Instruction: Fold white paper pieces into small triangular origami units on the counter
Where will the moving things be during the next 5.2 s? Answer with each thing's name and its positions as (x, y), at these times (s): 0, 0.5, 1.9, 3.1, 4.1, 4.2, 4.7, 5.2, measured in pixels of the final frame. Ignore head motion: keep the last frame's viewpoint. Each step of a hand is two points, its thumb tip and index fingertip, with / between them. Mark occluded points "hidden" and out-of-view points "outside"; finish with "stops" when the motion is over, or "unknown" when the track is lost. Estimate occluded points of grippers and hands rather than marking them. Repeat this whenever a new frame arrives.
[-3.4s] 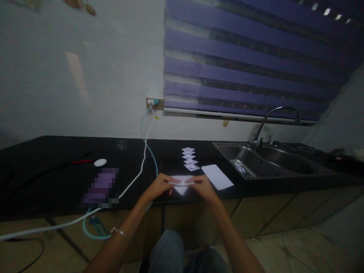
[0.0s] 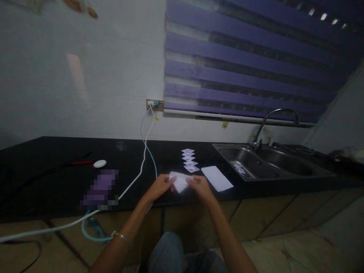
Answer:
left hand: (178, 177)/(175, 189) (177, 176)/(177, 185) (177, 178)/(177, 177) (176, 178)/(177, 174) (181, 184)/(180, 189) (182, 184)/(180, 191) (182, 185)/(181, 192) (181, 184)/(182, 194)

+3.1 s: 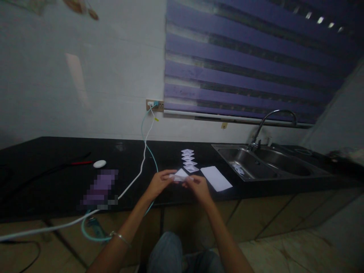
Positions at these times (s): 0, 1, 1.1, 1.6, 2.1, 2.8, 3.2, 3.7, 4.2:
left hand: (176, 178)/(177, 174) (181, 184)/(179, 189) (181, 184)/(179, 191) (181, 184)/(181, 192) (180, 184)/(181, 194) (178, 174)/(181, 184) (176, 175)/(176, 176) (174, 174)/(171, 178) (175, 174)/(173, 176)
right hand: (187, 178)/(184, 182) (185, 179)/(186, 178) (184, 179)/(186, 178) (184, 180)/(186, 179) (188, 176)/(188, 177) (191, 173)/(190, 173) (190, 176)/(185, 176) (185, 184)/(184, 181) (184, 185)/(184, 181)

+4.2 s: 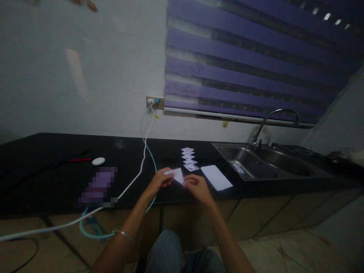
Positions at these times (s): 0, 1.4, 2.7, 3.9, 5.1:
folded white paper: (177, 175) (176, 174) (179, 183) (180, 184) (183, 186)
left hand: (175, 173)/(173, 175) (180, 179)/(176, 185) unknown
right hand: (184, 184)/(184, 180) (183, 180)/(182, 181) (187, 175)/(185, 176) stops

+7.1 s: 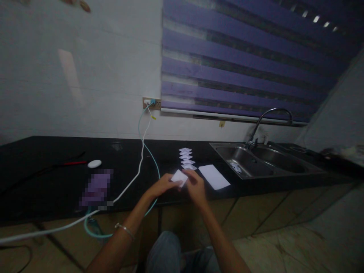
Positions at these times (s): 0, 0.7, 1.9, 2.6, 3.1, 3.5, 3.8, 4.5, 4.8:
left hand: (182, 182)/(182, 187) (181, 181)/(180, 189) (177, 172)/(175, 178) (177, 174)/(176, 171) (177, 174)/(176, 175) (176, 174)/(175, 174) (177, 174)/(175, 176) (178, 175)/(178, 171) (180, 178)/(180, 176)
right hand: (187, 179)/(183, 171) (184, 176)/(183, 176) (183, 183)/(179, 178) (185, 178)/(184, 174) (187, 176)/(185, 175) (187, 176)/(185, 175) (186, 177)/(184, 178) (186, 175)/(186, 174) (185, 176)/(184, 174)

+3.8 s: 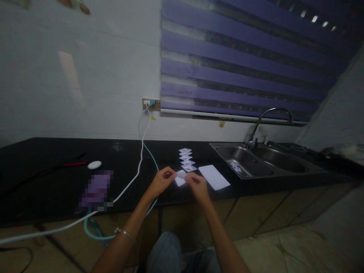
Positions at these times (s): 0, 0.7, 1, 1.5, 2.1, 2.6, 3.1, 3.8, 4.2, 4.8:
left hand: (177, 175)/(176, 176) (178, 176)/(178, 172) (180, 179)/(181, 177) (180, 179)/(179, 182) (180, 179)/(178, 176) (180, 179)/(178, 175) (178, 178)/(180, 183) (178, 176)/(180, 175) (177, 176)/(178, 171) (176, 177)/(179, 176)

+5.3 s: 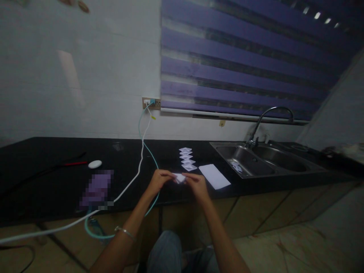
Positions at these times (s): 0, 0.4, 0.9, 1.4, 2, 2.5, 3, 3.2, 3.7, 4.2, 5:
left hand: (175, 176)/(176, 177) (179, 173)/(182, 184) (178, 177)/(178, 187) (177, 176)/(180, 178) (177, 178)/(179, 179) (177, 178)/(178, 181) (178, 175)/(177, 184) (178, 176)/(177, 185) (177, 172)/(176, 179) (179, 176)/(179, 183) (177, 175)/(179, 175)
right hand: (186, 177)/(183, 174) (187, 177)/(182, 174) (183, 180)/(179, 177) (183, 178)/(182, 175) (183, 178)/(182, 176) (183, 179)/(182, 177) (182, 180)/(180, 180) (180, 181)/(178, 182) (182, 176)/(180, 176) (177, 184)/(178, 180) (180, 178)/(176, 180)

